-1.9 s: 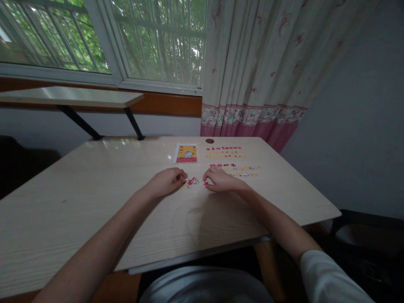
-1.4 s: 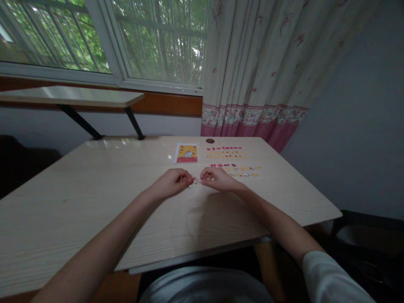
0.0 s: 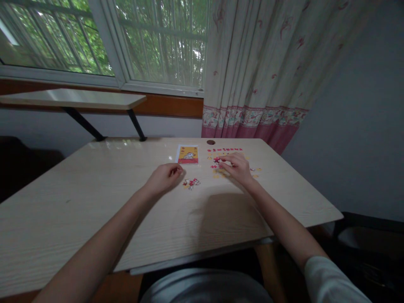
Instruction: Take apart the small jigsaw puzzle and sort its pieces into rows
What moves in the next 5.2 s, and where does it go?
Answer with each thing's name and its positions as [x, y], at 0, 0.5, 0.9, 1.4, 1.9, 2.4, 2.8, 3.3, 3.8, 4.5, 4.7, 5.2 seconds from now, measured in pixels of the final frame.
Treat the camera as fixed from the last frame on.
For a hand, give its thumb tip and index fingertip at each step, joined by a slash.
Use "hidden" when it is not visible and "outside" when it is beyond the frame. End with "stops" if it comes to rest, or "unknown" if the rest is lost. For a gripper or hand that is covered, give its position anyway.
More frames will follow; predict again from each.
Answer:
red, white and black puzzle piece: [217, 160] [230, 157] [240, 166] stops
white puzzle piece with black lines: hidden hidden hidden hidden hidden hidden [197, 182] [197, 182] [199, 179] [200, 175] [210, 164] [214, 163]
left hand: [182, 173]/[183, 174] [175, 172]/[176, 173] [175, 172]/[176, 172] [176, 172]/[176, 173] [176, 173]/[177, 175] [182, 175]/[181, 178] [193, 183]/[192, 184] [192, 184]/[191, 186] [197, 180]/[195, 181] [194, 175]/[194, 179] [190, 176]/[190, 179] [186, 177]/[185, 180]
right hand: [219, 164]/[218, 161] [233, 160]/[232, 157] [240, 165]/[245, 166] [241, 165]/[241, 166] [241, 166]/[241, 166] [218, 170]/[215, 169] [198, 186]/[199, 181] [199, 184]/[200, 184] [199, 180]/[200, 180] [203, 179]/[200, 172] [212, 169]/[210, 163] [215, 167]/[212, 161]

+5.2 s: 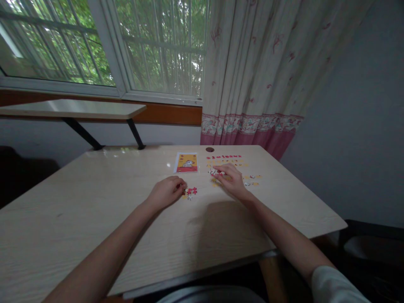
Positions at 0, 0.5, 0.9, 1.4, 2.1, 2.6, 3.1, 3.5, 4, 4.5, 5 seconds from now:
white puzzle piece with black lines: [213, 172] [219, 168] [247, 166] [249, 171] stops
red puzzle piece: [194, 190] [194, 190] [194, 190] [194, 190] [194, 190] [194, 190] [202, 192] [197, 189] [194, 187] [211, 167] [212, 167]
left hand: [185, 186]/[184, 189] [185, 186]/[184, 190] [185, 187]/[184, 191] [185, 187]/[184, 190] [184, 186]/[182, 190] [188, 193]/[188, 193] [188, 192]/[188, 193] [194, 192]/[193, 196] [191, 187]/[190, 191] [186, 183]/[186, 186] [184, 184]/[185, 187]
right hand: [215, 176]/[212, 169] [221, 171]/[218, 165] [249, 166]/[247, 165] [251, 173]/[250, 172] [250, 170]/[249, 171] [199, 195]/[195, 188] [199, 201]/[200, 193] [196, 188]/[197, 184] [196, 189]/[195, 184] [217, 169]/[213, 166] [217, 171]/[214, 167]

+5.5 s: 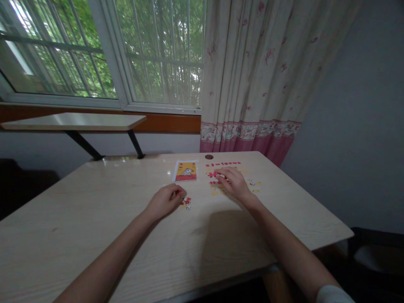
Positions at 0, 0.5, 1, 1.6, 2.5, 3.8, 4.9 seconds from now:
red puzzle piece: [212, 174] [241, 170] [245, 181] stops
red edge puzzle piece: [188, 200] [188, 200] [188, 200] [188, 200] [188, 200] [199, 197] [226, 179]
left hand: [182, 194]/[183, 197] [184, 194]/[184, 197] [183, 194]/[184, 196] [184, 194]/[184, 196] [182, 194]/[183, 196] [198, 197]/[199, 197] [179, 193]/[180, 194]
right hand: [218, 178]/[215, 174] [242, 171]/[242, 170] [247, 180]/[245, 179] [252, 178]/[251, 179] [258, 176]/[256, 176] [208, 206]/[201, 199] [227, 183]/[227, 177]

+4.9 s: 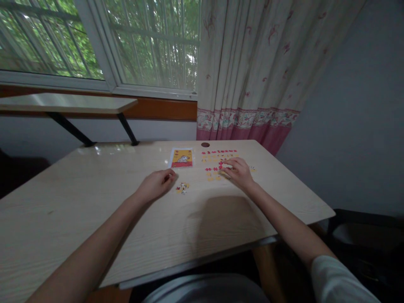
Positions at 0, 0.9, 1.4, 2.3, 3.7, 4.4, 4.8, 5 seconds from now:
red edge puzzle piece: [221, 166] [244, 151] [240, 150] stops
yellow puzzle piece: [187, 186] [187, 186] [187, 186] [187, 186] [214, 168] [217, 166] [233, 164] [254, 170]
left hand: [175, 179]/[176, 180] [176, 180]/[176, 183] [176, 180]/[176, 183] [187, 186]/[188, 185] [182, 176]/[180, 173] [175, 176]/[176, 177] [178, 181]/[179, 182] [181, 183]/[184, 181]
right hand: [223, 169]/[222, 163] [244, 152]/[245, 151] [241, 152]/[242, 151] [200, 187]/[198, 184] [214, 171]/[213, 164] [218, 170]/[216, 163] [236, 167]/[234, 164] [255, 172]/[253, 170]

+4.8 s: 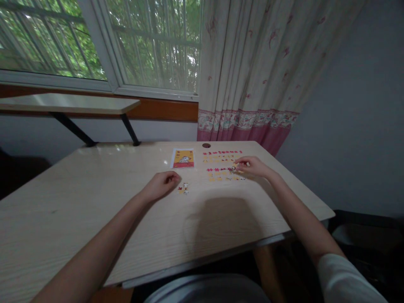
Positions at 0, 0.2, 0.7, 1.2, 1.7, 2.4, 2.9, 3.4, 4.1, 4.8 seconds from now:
yellow puzzle piece: [234, 165] [254, 171] [258, 177] stops
white and yellow puzzle piece with black marks: [185, 191] [185, 191] [185, 191] [185, 191] [186, 192] [194, 195] [193, 195] [193, 196] [192, 188] [210, 167]
left hand: [179, 181]/[180, 182] [182, 183]/[185, 181] [182, 185]/[185, 184] [182, 185]/[188, 184] [179, 185]/[187, 183] [180, 186]/[187, 184] [185, 189]/[190, 188] [190, 197]/[192, 196] [193, 191]/[191, 194] [180, 180]/[180, 182]
right hand: [237, 168]/[235, 164] [255, 172]/[253, 171] [260, 180]/[258, 177] [237, 174]/[237, 175] [194, 201]/[186, 194] [198, 198]/[196, 196] [197, 200]/[197, 194] [195, 199]/[195, 195] [195, 191]/[197, 188] [213, 171]/[212, 167]

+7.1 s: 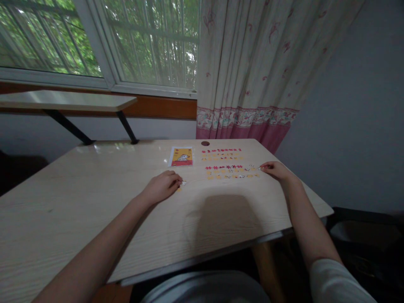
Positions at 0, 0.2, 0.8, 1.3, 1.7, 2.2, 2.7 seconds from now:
white and yellow puzzle piece with black marks: [259, 167] [260, 168] [258, 167] [257, 168] [256, 168] [255, 169] [249, 171]
right hand: [261, 170]/[260, 168] [261, 170]/[261, 168] [261, 168]/[260, 167] [253, 168]/[251, 168] [250, 167]/[246, 166] [261, 172]/[254, 171] [254, 171]/[249, 171]

